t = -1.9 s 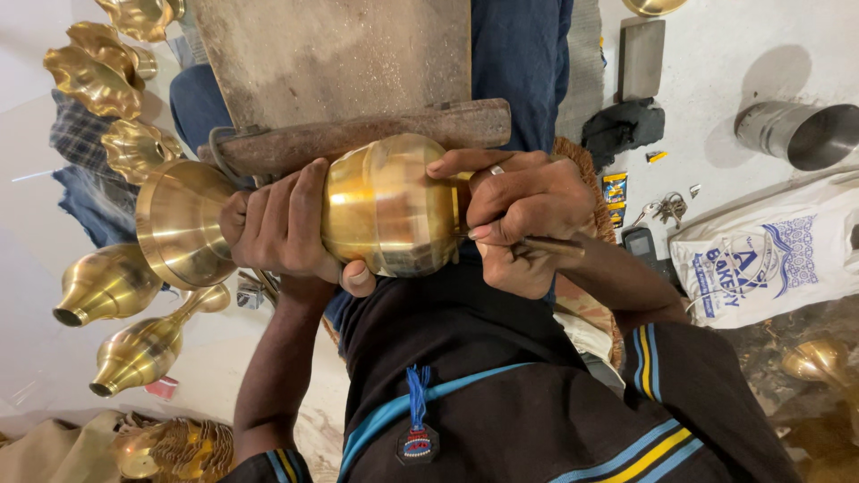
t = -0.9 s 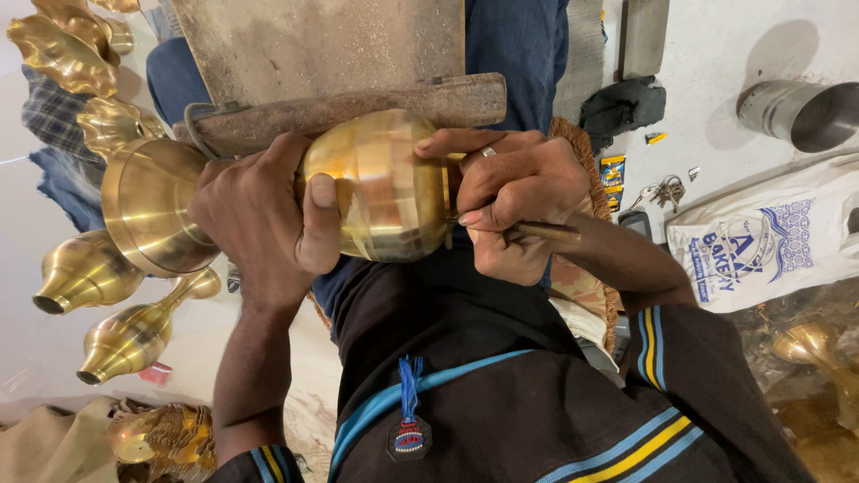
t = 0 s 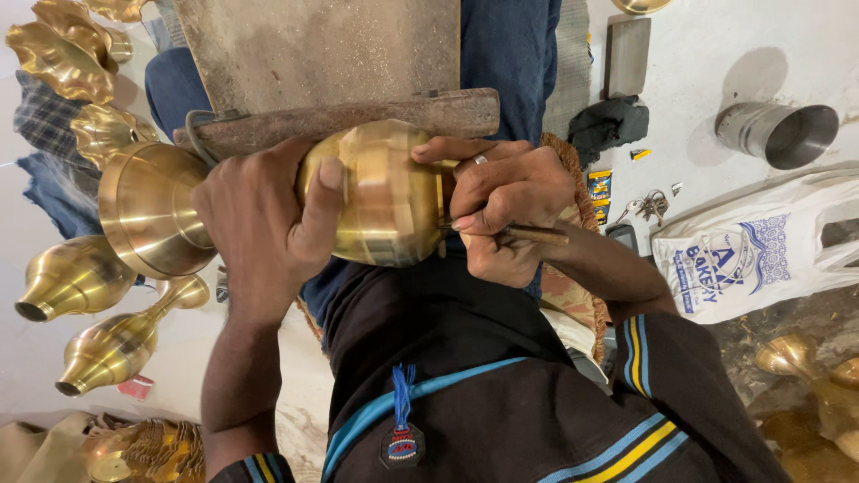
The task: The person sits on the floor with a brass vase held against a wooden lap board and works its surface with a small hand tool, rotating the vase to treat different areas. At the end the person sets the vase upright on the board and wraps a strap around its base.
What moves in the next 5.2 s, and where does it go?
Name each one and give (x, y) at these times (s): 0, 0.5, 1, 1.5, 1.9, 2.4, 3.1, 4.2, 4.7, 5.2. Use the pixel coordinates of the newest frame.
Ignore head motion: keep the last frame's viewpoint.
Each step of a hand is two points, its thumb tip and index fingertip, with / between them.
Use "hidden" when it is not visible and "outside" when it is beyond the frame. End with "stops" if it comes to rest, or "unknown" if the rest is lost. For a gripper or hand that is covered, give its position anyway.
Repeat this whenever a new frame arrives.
left hand: (333, 169)/(317, 181) (359, 262)/(304, 138) (341, 154)/(315, 149) (360, 223)/(308, 137) (316, 196)/(310, 141) (361, 199)/(324, 151) (355, 239)/(304, 138) (356, 248)/(303, 140) (352, 235)/(303, 136) (350, 172)/(320, 159)

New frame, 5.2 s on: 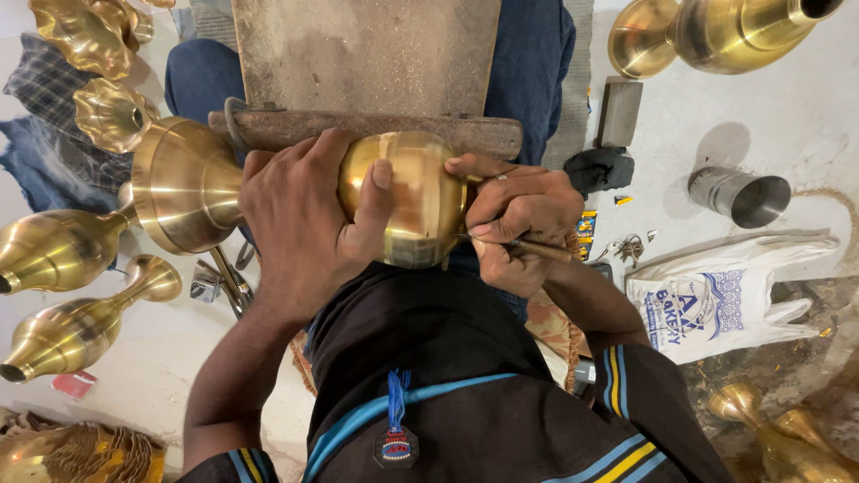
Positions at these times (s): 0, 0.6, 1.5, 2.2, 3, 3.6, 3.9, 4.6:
left hand: (384, 176)/(349, 162) (392, 232)/(343, 132) (398, 230)/(348, 133) (388, 255)/(348, 139) (393, 250)/(341, 138) (371, 164)/(335, 184) (375, 255)/(333, 146) (376, 220)/(340, 125)
right hand: (481, 231)/(491, 235) (488, 230)/(491, 233) (487, 211)/(498, 229) (492, 218)/(497, 225) (482, 224)/(495, 231) (471, 227)/(486, 235) (469, 226)/(485, 234) (464, 211)/(480, 228)

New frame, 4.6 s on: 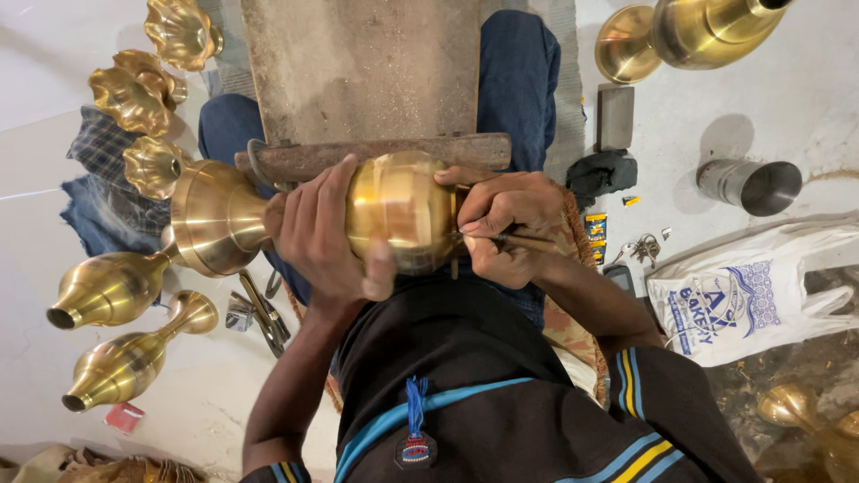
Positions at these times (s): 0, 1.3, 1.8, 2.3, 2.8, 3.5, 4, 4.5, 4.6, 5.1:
brass vase: (360, 215) (354, 215) (426, 203) (393, 201) (362, 189) (391, 206) (366, 213) (369, 209) (373, 210) (378, 213)
small metal engraving tool: (510, 239) (535, 192) (553, 225) (571, 256) (589, 287) (576, 145) (480, 243) (473, 210) (478, 212) (484, 230)
left hand: (382, 228)/(347, 151) (342, 218)/(342, 160) (217, 280)/(213, 217) (362, 245)/(379, 147) (393, 285)/(394, 201) (444, 342)/(470, 302) (251, 218)/(264, 160) (359, 253)/(244, 183) (368, 255)/(241, 189) (367, 281)/(269, 190)
right hand: (466, 218)/(481, 231) (510, 188)/(518, 176) (545, 190)/(536, 175) (549, 206)/(558, 179) (561, 293)/(568, 266) (539, 108)/(529, 85) (524, 174)/(470, 234) (445, 202)/(448, 200) (445, 207)/(452, 200) (465, 227)/(464, 205)

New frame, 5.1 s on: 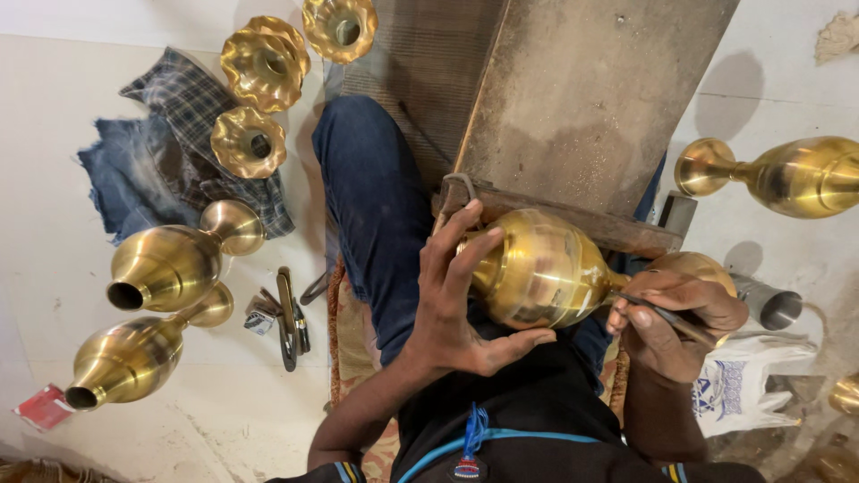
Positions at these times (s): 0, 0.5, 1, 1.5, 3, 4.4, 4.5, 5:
brass vase: (570, 278) (570, 274) (564, 272) (473, 267) (493, 264) (469, 325) stops
small metal engraving tool: (668, 318) (660, 320) hidden hidden hidden (570, 319) (578, 313) (604, 326)
wooden work board with crossbars: (591, 134) (591, 134) (591, 134) (605, 119) (516, 222) stops
left hand: (545, 337)/(492, 234) (542, 333)/(445, 231) (571, 374)/(544, 309) (516, 320)/(502, 274) (474, 311)/(473, 244) (442, 310)/(443, 315) (450, 304)/(449, 311) (455, 321)/(456, 308)
right hand: (641, 308)/(652, 291) (643, 272)/(636, 249) (611, 280)/(592, 243) (618, 343)/(633, 333) (650, 315)/(656, 294) (551, 309)/(557, 308) (564, 303)/(570, 302) (590, 315)/(593, 313)

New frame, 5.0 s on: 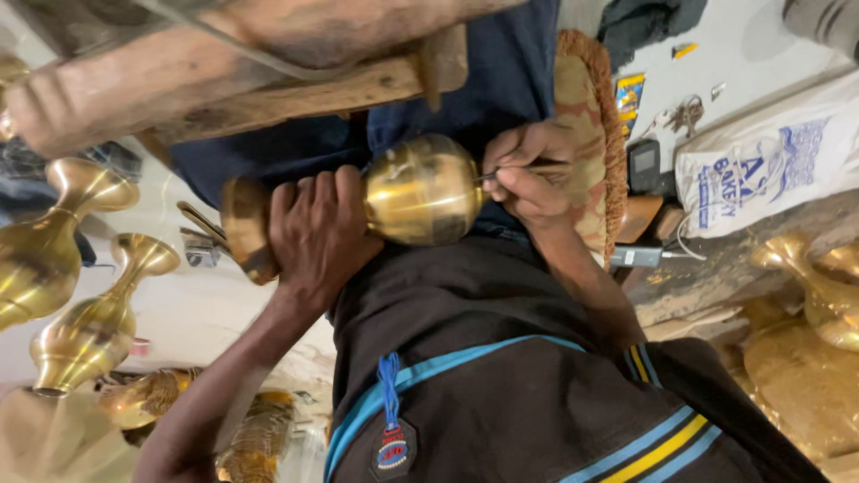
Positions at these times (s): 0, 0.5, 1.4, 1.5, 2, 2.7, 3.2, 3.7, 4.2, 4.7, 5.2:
brass vase: (383, 201) (368, 205) (367, 198) (367, 197) (363, 197) stops
small metal engraving tool: (526, 170) (512, 181) (511, 179) stops
left hand: (355, 207)/(347, 193) (322, 191)/(321, 208) (336, 183)/(329, 200) (335, 183)/(328, 199) (337, 183)/(326, 198) (347, 225)/(333, 202) (356, 197)/(331, 197) (346, 229)/(336, 201) (336, 177)/(334, 193) (358, 201)/(331, 188) (347, 211)/(328, 185)
right hand: (502, 161)/(510, 154) (476, 172)/(491, 182) (472, 164)/(489, 177) (472, 163)/(487, 177) (472, 166)/(491, 176) (468, 166)/(489, 179) (467, 170)/(498, 176) (465, 165)/(494, 175) (464, 171)/(496, 176) (466, 161)/(492, 172) (464, 171)/(489, 180)

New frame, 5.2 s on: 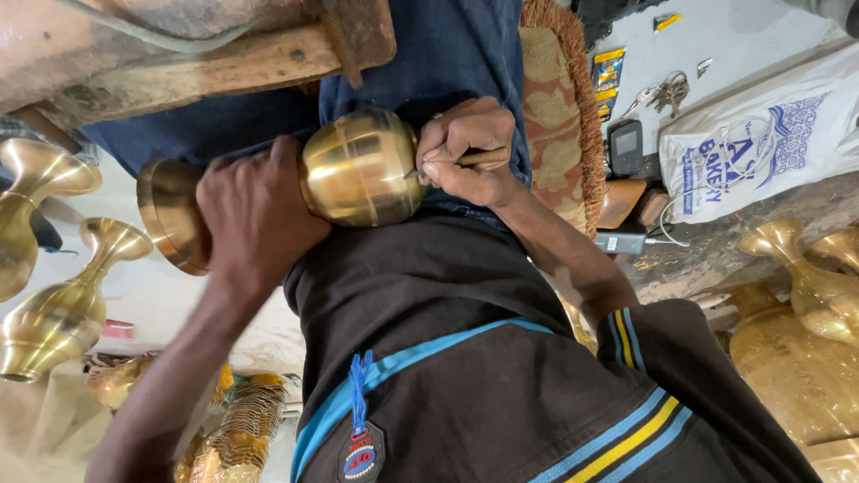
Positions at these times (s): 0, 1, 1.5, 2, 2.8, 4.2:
left hand: (310, 197)/(288, 170) (301, 213)/(288, 181) (291, 158)/(284, 178) (310, 214)/(294, 165) (298, 160)/(286, 178) (309, 205)/(286, 170)

